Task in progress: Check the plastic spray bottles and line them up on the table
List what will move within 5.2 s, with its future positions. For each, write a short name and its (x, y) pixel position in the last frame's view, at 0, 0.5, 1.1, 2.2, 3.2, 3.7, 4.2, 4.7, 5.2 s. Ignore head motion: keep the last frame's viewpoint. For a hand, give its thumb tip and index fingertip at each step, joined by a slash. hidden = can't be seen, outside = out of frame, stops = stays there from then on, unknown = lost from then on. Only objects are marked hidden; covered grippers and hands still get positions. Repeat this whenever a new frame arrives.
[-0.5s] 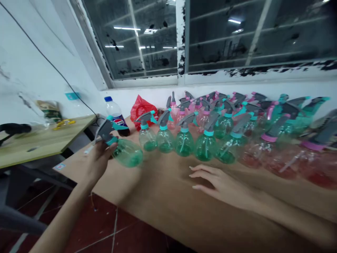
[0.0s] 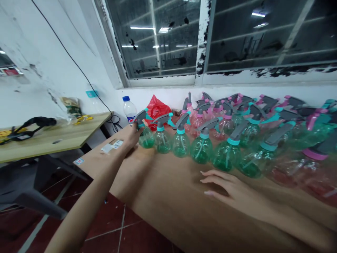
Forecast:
green spray bottle with grey and teal trigger: (162, 134) (162, 134) (162, 135) hidden outside outside outside outside outside
right hand: (207, 192)/(200, 183) (215, 199)/(206, 190) (230, 214)/(219, 203) outside/(325, 227) outside outside/(334, 201) outside/(336, 208) outside/(332, 216) outside/(332, 212)

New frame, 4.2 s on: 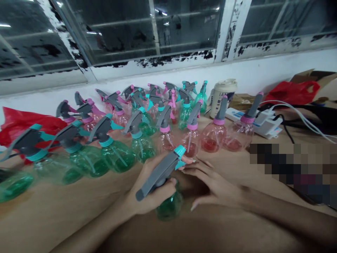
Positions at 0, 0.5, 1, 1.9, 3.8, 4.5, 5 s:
left hand: (172, 177)/(186, 162) (174, 177)/(189, 167) (174, 178)/(187, 165) (173, 179)/(179, 172) (172, 182)/(183, 178) (172, 181)/(176, 174) (173, 180)/(174, 178)
right hand: (194, 211)/(182, 172) (196, 189)/(187, 176) (196, 189)/(187, 173) (196, 188)/(187, 175) (198, 188)/(189, 176) stops

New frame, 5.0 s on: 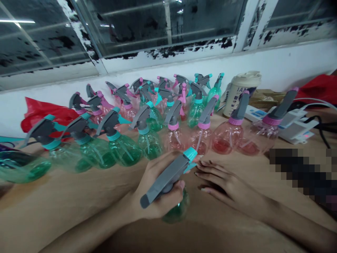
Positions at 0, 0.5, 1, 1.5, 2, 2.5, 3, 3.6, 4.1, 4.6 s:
left hand: (180, 183)/(181, 182) (181, 182)/(195, 168) (181, 182)/(196, 168) (181, 181)/(189, 174) (183, 182)/(186, 182) (184, 181)/(190, 178) (183, 183)/(190, 172) (186, 191)/(198, 167) (187, 176)/(190, 172) (181, 179)/(185, 175)

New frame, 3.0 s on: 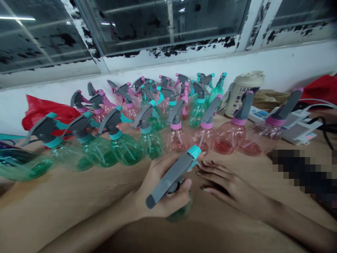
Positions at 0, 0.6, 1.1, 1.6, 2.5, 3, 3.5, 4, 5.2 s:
green spray bottle with grey and teal trigger: (176, 188) (174, 188) (176, 188) (176, 188) (177, 190) (177, 200) (180, 198) (178, 194) (21, 178)
left hand: (187, 183)/(194, 172) (190, 191)/(202, 167) (190, 176)/(194, 172) (185, 178)/(189, 175) (183, 186)/(187, 185) (189, 193)/(201, 187) (207, 213)/(206, 164) (196, 221)/(187, 170) (2, 182)/(0, 172)

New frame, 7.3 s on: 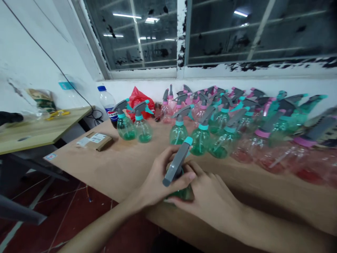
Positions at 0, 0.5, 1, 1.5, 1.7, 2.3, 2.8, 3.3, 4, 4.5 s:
green spray bottle with grey and teal trigger: (179, 173) (257, 186) (284, 179) (276, 170) (274, 168) (269, 166) (270, 166) (269, 166) (272, 165) (272, 166)
left hand: (194, 173)/(189, 151) (283, 183)/(290, 177) (296, 171)/(296, 173) unknown
right hand: (170, 198)/(177, 172) (261, 215)/(254, 180) (279, 202)/(269, 182) (272, 198)/(260, 178) (272, 197)/(262, 174) stops

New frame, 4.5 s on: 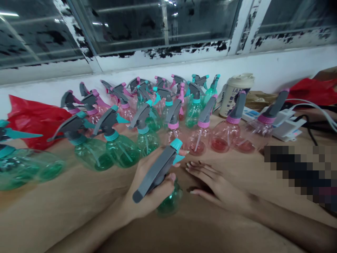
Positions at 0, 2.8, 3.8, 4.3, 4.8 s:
left hand: (172, 177)/(185, 164) (171, 174)/(185, 158) (171, 171)/(176, 169) (170, 172)/(175, 162) (172, 171)/(178, 159)
right hand: (195, 193)/(186, 172) (195, 191)/(187, 177) (197, 192)/(188, 177) (197, 193)/(188, 176) (197, 193)/(188, 180)

